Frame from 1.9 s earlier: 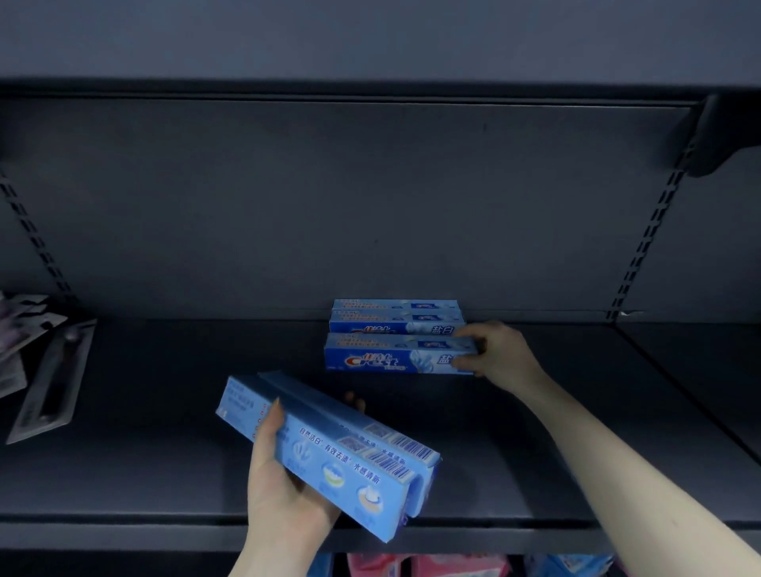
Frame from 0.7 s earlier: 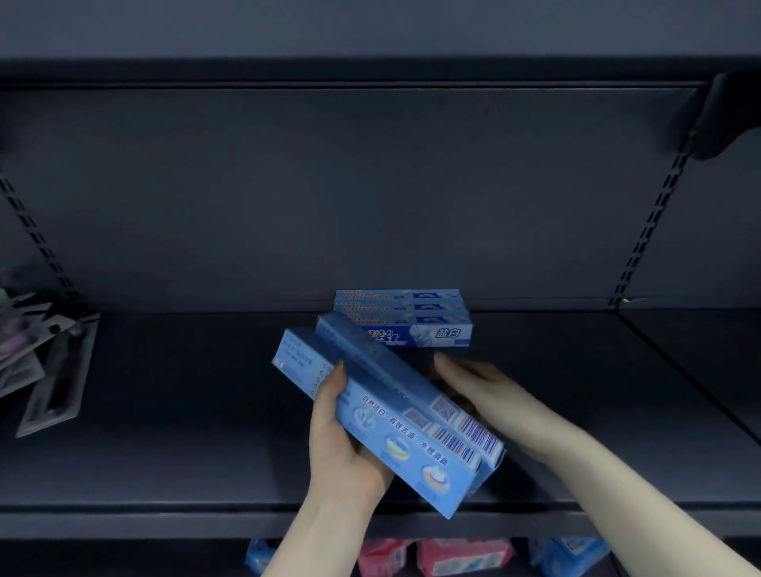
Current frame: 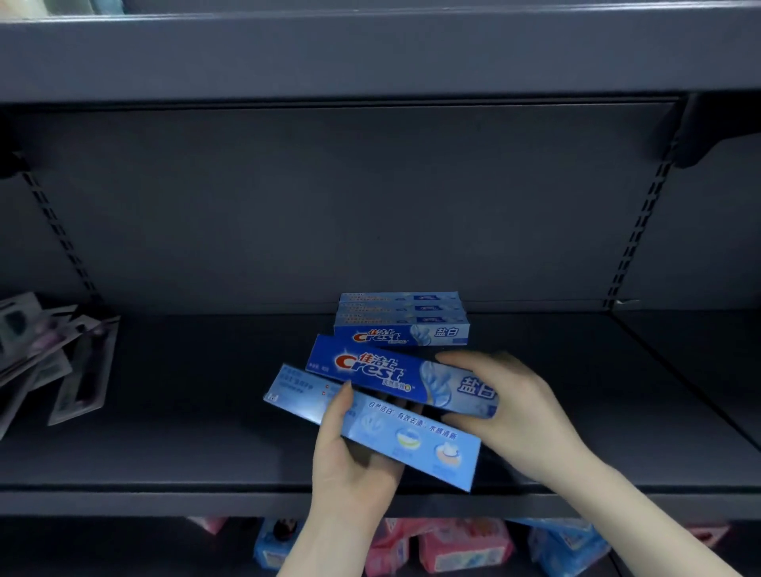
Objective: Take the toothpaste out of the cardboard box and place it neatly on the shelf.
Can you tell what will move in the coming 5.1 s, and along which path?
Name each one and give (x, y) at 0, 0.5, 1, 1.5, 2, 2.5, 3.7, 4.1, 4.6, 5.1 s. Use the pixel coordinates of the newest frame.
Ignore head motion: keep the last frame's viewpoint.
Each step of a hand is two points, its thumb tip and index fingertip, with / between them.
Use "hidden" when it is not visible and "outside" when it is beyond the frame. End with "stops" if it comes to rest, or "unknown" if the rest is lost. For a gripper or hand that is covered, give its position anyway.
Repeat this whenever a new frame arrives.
blue Crest toothpaste box: (402, 375) (402, 386) (392, 374) (405, 368) (403, 343) (403, 335) stops
blue Crest toothpaste box: (372, 427) (378, 437) (365, 430) (373, 435) (385, 405) (387, 386) (416, 370) (403, 357) stops
left hand: (362, 380)/(378, 370) (372, 374)/(385, 374) (358, 380)/(359, 375) (356, 383)/(361, 384) (366, 363)/(371, 359) (374, 353)/(375, 348) (369, 375)/(360, 344) (345, 362)/(333, 332) (367, 389)/(331, 339) outside
right hand: (451, 419)/(432, 358) (449, 432)/(421, 375) (464, 408)/(456, 368) (463, 381)/(456, 348) (457, 353)/(464, 328) (456, 356)/(447, 346) (474, 379)/(472, 353) (456, 363)/(462, 338) (472, 389)/(502, 344) outside

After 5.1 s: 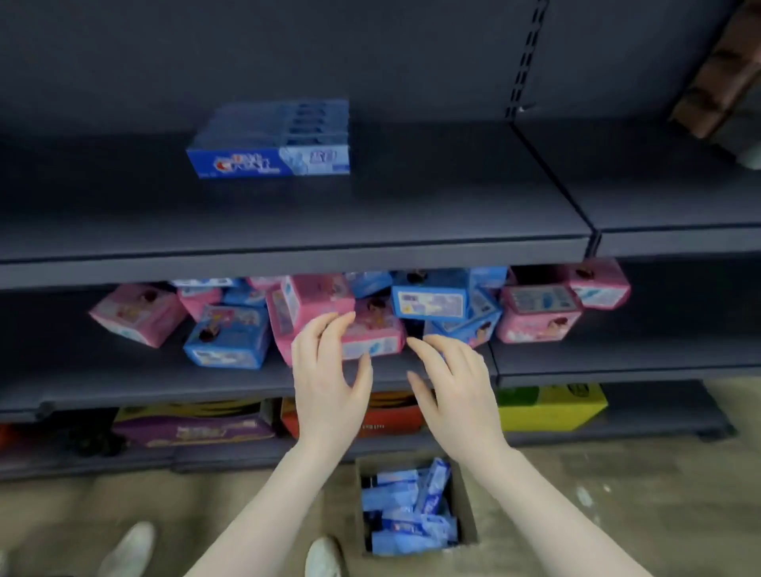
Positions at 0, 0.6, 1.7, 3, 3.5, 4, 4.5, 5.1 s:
blue Crest toothpaste box: (416, 523) (416, 523) (409, 519) (419, 480) (407, 444) (386, 402) (353, 323) (242, 170)
blue Crest toothpaste box: (404, 544) (404, 544) (400, 540) (398, 502) (384, 468) (351, 438) (306, 371) (192, 240)
left hand: (363, 346)/(350, 312) (412, 509)/(405, 473) (393, 551)/(373, 505) (380, 510)/(383, 484) (361, 481)/(365, 455) (309, 452)/(316, 416) (240, 386)/(255, 335) (152, 264)/(171, 235)
right hand: (414, 369)/(413, 338) (443, 493)/(447, 475) (424, 528)/(433, 518) (438, 504)/(438, 475) (433, 471)/(428, 434) (430, 435)/(414, 384) (423, 360)/(395, 289) (329, 209)/(312, 167)

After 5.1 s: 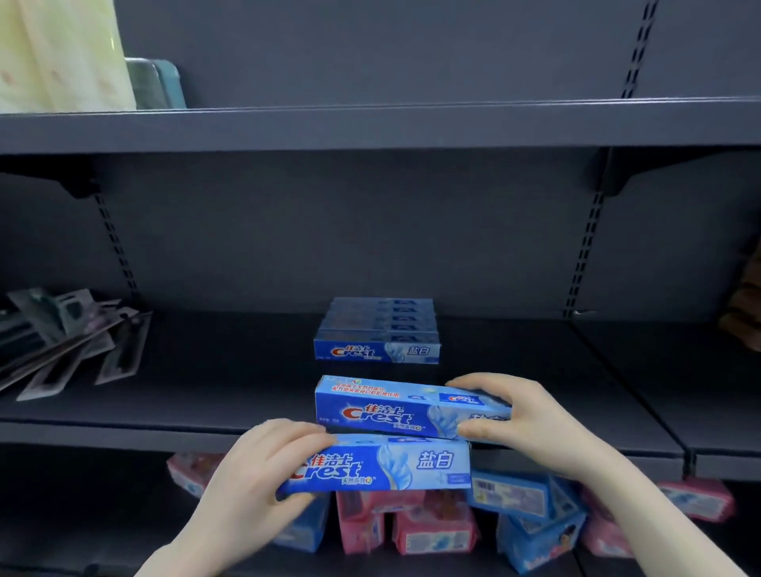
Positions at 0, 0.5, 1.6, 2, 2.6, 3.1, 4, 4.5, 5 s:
blue Crest toothpaste box: (411, 407) (386, 376) (379, 357) (376, 352) stops
blue Crest toothpaste box: (376, 464) (365, 408) (371, 385) (371, 375) (377, 388) (373, 386) (375, 373) stops
left hand: (325, 471)/(332, 439) (320, 423)/(329, 387) (333, 399)/(338, 367) (336, 388)/(339, 363) (339, 404)/(343, 372) (333, 393)/(335, 366) (330, 382)/(315, 340) (349, 395)/(327, 348) (428, 463)/(404, 406)
right hand: (455, 427)/(445, 392) (418, 392)/(410, 365) (422, 367)/(436, 345) (450, 349)/(451, 333) (424, 405)/(428, 371) (423, 401)/(431, 366) (432, 384)/(434, 349) (436, 387)/(459, 355) (484, 483)/(491, 443)

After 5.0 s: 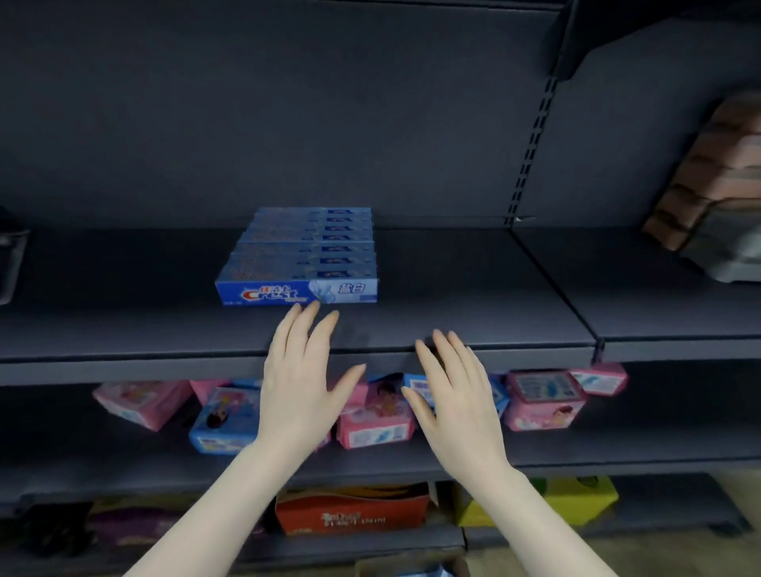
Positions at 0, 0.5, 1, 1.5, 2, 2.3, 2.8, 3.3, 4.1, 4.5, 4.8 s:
blue Crest toothpaste box: hidden outside outside outside outside outside outside outside (449, 573) (461, 551) (454, 543)
blue Crest toothpaste box: hidden outside outside outside outside outside outside outside (425, 545) (427, 513) (403, 505)
left hand: (356, 367)/(330, 315) (428, 524)/(409, 471) outside/(417, 567) outside outside/(392, 572) outside outside outside outside/(407, 556) (428, 574)/(417, 522) outside/(395, 507)
right hand: (410, 381)/(419, 344) (469, 528)/(474, 485) outside/(471, 569) outside outside outside outside outside (446, 554)/(450, 547) (456, 522)/(457, 516) (447, 499)/(447, 485)

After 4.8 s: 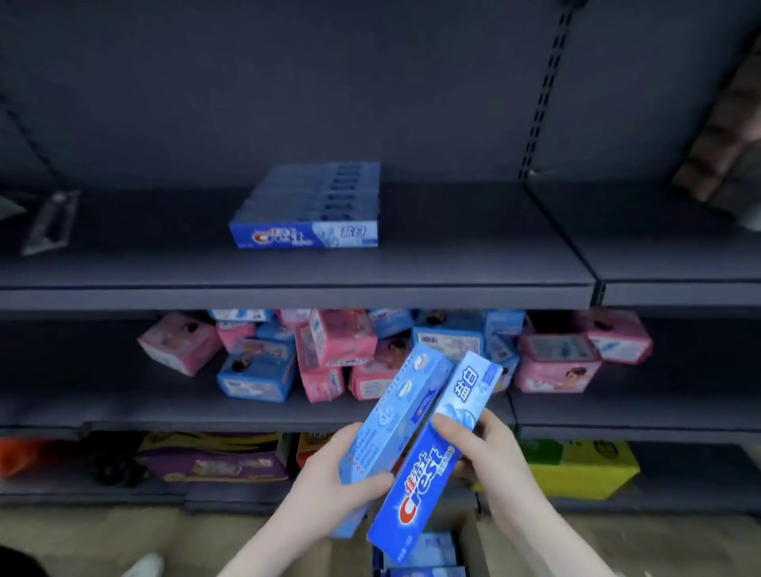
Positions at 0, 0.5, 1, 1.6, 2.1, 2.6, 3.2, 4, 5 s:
blue Crest toothpaste box: (435, 457) (385, 351) (329, 269) (309, 258) (302, 249) stops
blue Crest toothpaste box: (392, 426) (315, 325) (268, 226) (265, 198) (269, 197) (269, 191) (272, 195) (282, 180) (275, 174)
left hand: (396, 481)/(385, 427) (334, 398)/(324, 338) (270, 316)/(272, 261) (239, 262)/(258, 217) (242, 247)/(252, 206) (245, 238)/(251, 204) (245, 233)/(255, 209) (261, 234)/(254, 187) (246, 206)/(251, 162)
right hand: (433, 422)/(435, 412) (387, 325)/(392, 316) (329, 253)/(346, 258) (356, 264)/(378, 238) (353, 243)/(373, 228) (357, 254)/(387, 224) (373, 217)/(394, 189) (361, 207)/(368, 165) (362, 212)/(370, 147)

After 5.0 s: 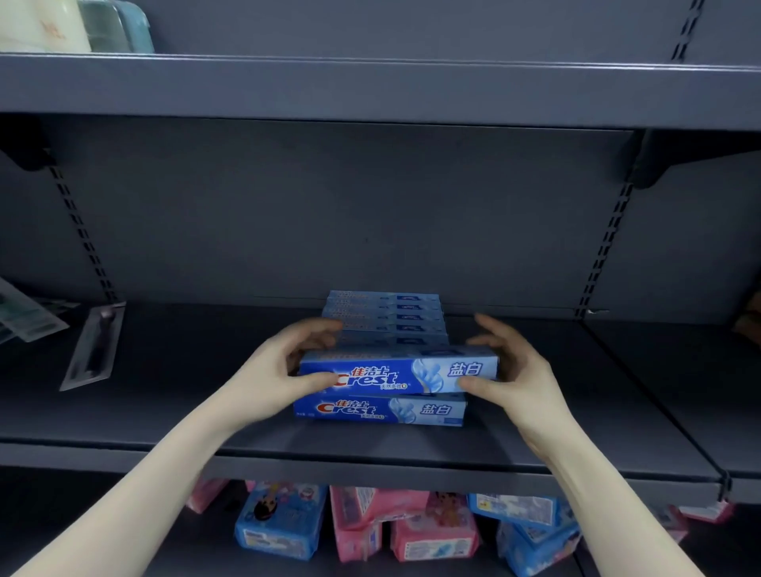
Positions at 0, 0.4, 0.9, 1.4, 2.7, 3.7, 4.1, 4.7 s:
blue Crest toothpaste box: (397, 370) (384, 346) (378, 306) (379, 288) (383, 284) (449, 343) hidden hidden
left hand: (343, 381)/(347, 327) (331, 355)/(339, 321) (327, 308)/(324, 293) (324, 273)/(324, 282) (347, 273)/(324, 280) (565, 547)/(516, 456) outside outside
right hand: (458, 382)/(473, 318) (439, 363)/(446, 319) (427, 323)/(432, 296) (425, 299)/(436, 301) (433, 299)/(445, 303) (587, 536)/(589, 477) outside outside

